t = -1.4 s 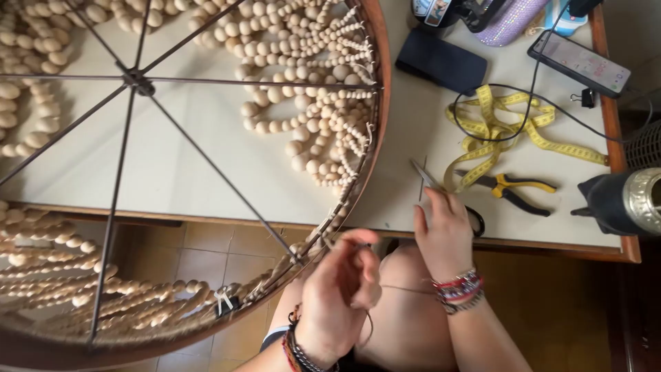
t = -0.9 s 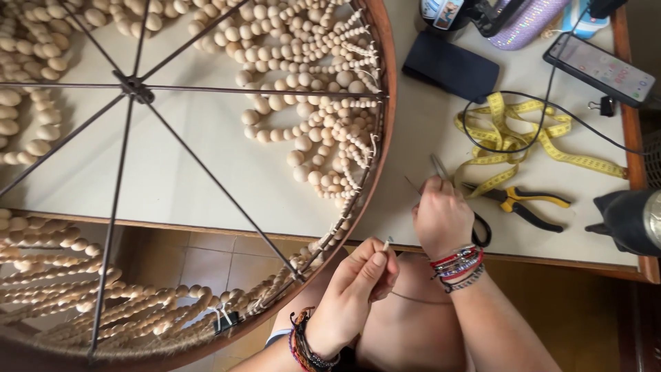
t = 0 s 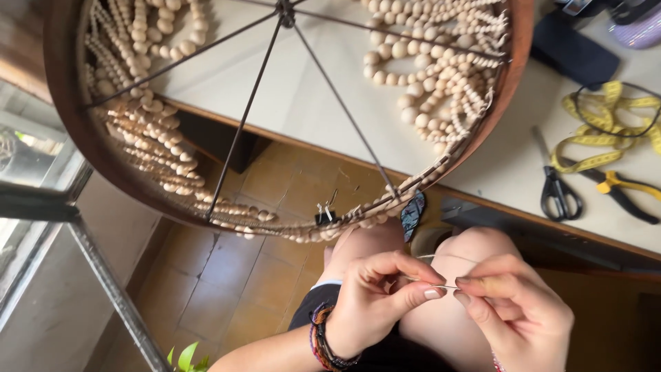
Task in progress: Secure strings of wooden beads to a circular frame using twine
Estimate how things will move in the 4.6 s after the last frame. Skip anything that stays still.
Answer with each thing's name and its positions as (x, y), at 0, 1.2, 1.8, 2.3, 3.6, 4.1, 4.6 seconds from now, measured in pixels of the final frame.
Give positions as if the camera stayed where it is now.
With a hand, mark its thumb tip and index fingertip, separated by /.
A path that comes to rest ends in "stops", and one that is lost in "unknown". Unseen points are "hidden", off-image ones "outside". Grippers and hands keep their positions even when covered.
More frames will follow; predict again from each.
thin metal needle: (451, 287) (463, 331) (459, 316) (474, 299) hidden hidden (495, 305)
length of jute twine: (432, 257) (477, 270) (484, 275) (492, 277) (503, 275) (487, 244) (480, 245)
left hand: (437, 293)/(437, 282) (449, 323)/(450, 321) (449, 321)/(448, 305) (470, 292)/(463, 290) (482, 276)/(482, 287) (472, 274)/(486, 285) (472, 279)/(481, 291)
right hand: (465, 295)/(461, 289) (487, 331)/(481, 336) (489, 334)/(477, 312) (494, 307)/(478, 297) (480, 308)/(465, 297) (492, 301)/(483, 294) (508, 311)/(504, 305)

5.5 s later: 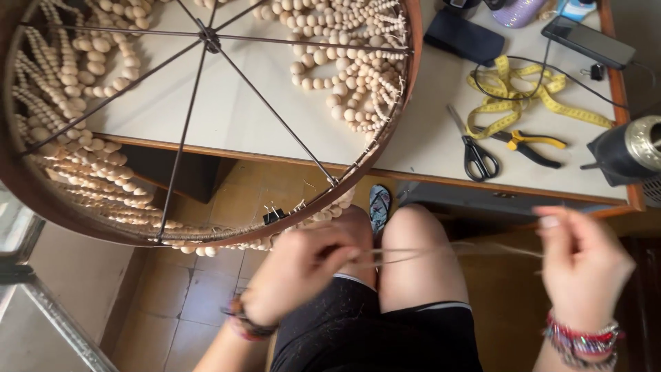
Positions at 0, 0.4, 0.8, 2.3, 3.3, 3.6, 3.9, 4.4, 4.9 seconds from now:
length of jute twine: (444, 250) (447, 225) (433, 239) (378, 181) (303, 117) (305, 211) (278, 249) (269, 184) (333, 175)
left hand: (358, 251)/(354, 259) (348, 231)/(345, 236) (371, 243)/(363, 262) (321, 190)/(319, 197) (291, 104)/(294, 124) (271, 204)/(276, 216) (242, 281)/(266, 278) (235, 196)/(246, 191) (275, 210)/(282, 210)
right hand: (557, 215)/(545, 209) (551, 214)/(555, 213) (498, 231)/(486, 226) (438, 170)/(423, 151) (336, 141)/(317, 123) (338, 212)/(335, 213) (306, 276)/(306, 279) (302, 181)/(292, 184) (301, 198)/(296, 218)

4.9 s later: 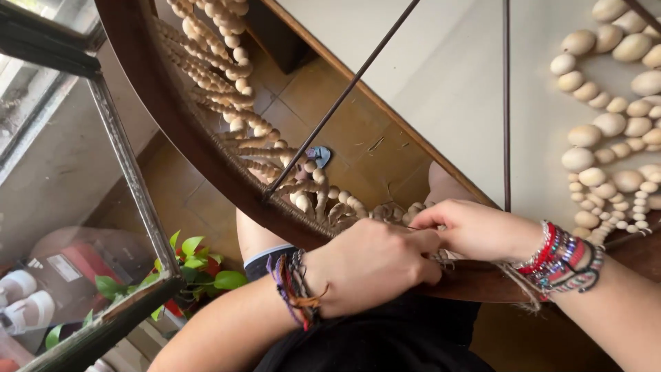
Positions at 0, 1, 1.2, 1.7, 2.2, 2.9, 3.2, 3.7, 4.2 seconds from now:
length of jute twine: (511, 277) (585, 298) (580, 298) (440, 244) (412, 234) (409, 249) (409, 242) (415, 241) (413, 245)
left hand: (411, 270)/(419, 277) (429, 266)/(410, 256) (395, 236)/(410, 253) (422, 242)/(421, 243) (398, 232)/(411, 201) (400, 237)/(396, 245) (395, 230)/(389, 236) (400, 244)/(398, 247) (400, 245)/(413, 244)
right hand: (431, 239)/(409, 251) outside outside (465, 265)/(460, 249) (426, 254)/(427, 246) (424, 252)/(416, 250) (424, 252)/(423, 248) (425, 253)/(422, 255) (421, 255)/(421, 255)

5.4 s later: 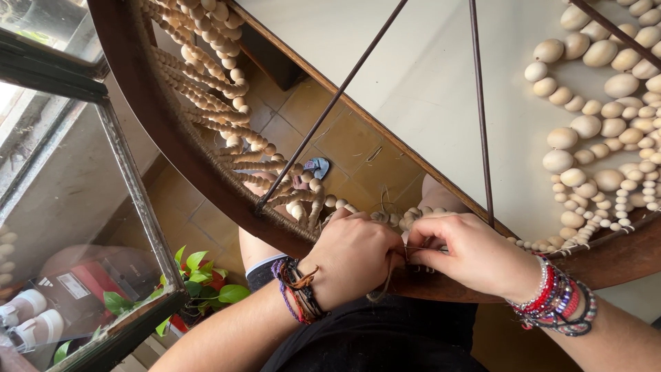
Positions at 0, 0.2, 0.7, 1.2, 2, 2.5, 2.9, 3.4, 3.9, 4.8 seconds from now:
length of jute twine: (387, 279) (389, 278) (391, 278) (409, 290) (407, 289) (408, 293) (414, 303) (412, 295) (429, 291) (403, 259)
left hand: (397, 253)/(390, 260) (398, 249)/(385, 259) (401, 259)/(388, 262) (419, 315)/(401, 258) (417, 313)/(399, 256) (417, 321)/(387, 269) (423, 351)/(380, 280) (419, 348)/(381, 275) (422, 335)/(389, 273) (429, 335)/(390, 273)
right hand: (413, 257)/(411, 255) (413, 255)/(415, 256) (416, 254)/(415, 253) (419, 255)/(418, 254) (420, 255)/(418, 255) (491, 287)/(495, 273) (418, 293)/(408, 274) (426, 263)/(414, 263) (385, 238)/(379, 247) (397, 161)/(391, 168)

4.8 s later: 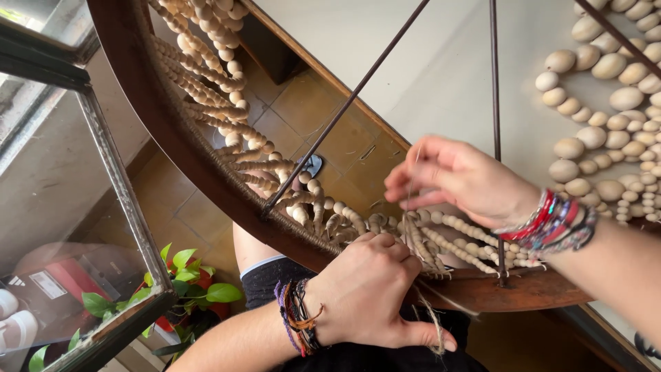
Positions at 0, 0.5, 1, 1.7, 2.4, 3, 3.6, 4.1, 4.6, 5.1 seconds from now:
length of jute twine: (418, 271) (430, 294) (427, 277) (422, 229) (442, 214) (485, 89) (435, 196) (484, 142) (440, 189) (467, 155)
left hand: (451, 352)/(402, 283) (449, 353)/(400, 286) (449, 350)/(400, 285) (438, 330)/(404, 282) (429, 324)/(402, 280) (429, 320)/(415, 267) (434, 319)/(400, 281) (432, 314)/(409, 273) (433, 315)/(399, 280) (428, 312)/(408, 270)
right hand: (411, 169)/(404, 175) (424, 241)/(405, 230) (423, 169)/(431, 145) (462, 133)/(439, 144) (493, 98)/(479, 100) (418, 254)/(403, 256) (447, 156)/(453, 133) (417, 252)/(410, 258) (505, 89)/(502, 86) (415, 253)/(411, 255)

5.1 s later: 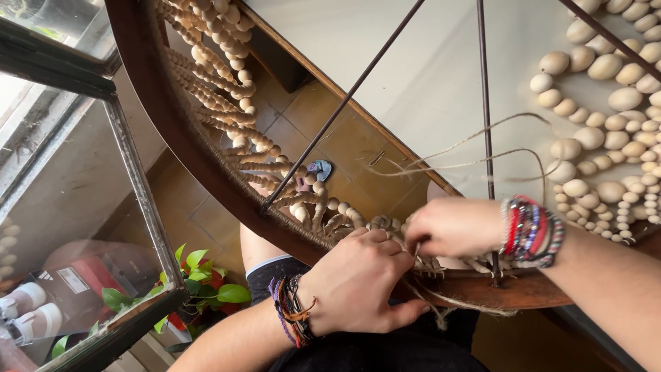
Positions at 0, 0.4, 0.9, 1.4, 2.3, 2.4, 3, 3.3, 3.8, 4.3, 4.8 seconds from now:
length of jute twine: (465, 155) (437, 170) (472, 156) (470, 154) (473, 155) (474, 155) (471, 153) (471, 151) (469, 151) (474, 148) (485, 132)
left hand: (423, 308)/(406, 267) (427, 309)/(394, 275) (425, 308)/(406, 266) (426, 306)/(405, 268) (429, 306)/(406, 269) (429, 306)/(407, 268) (400, 281)/(399, 270) (385, 253)/(391, 266) (403, 256)/(389, 264) (404, 261)/(393, 266) (407, 271)/(396, 267)
right hand: (416, 253)/(412, 255) (482, 121)/(477, 78) (416, 252)/(413, 256) (419, 256)/(423, 259) (435, 256)/(439, 256) (427, 253)/(438, 254) (421, 233)/(408, 223) (444, 258)/(445, 255) (420, 232)/(430, 239) (393, 222)/(399, 224) (425, 207)/(430, 198)

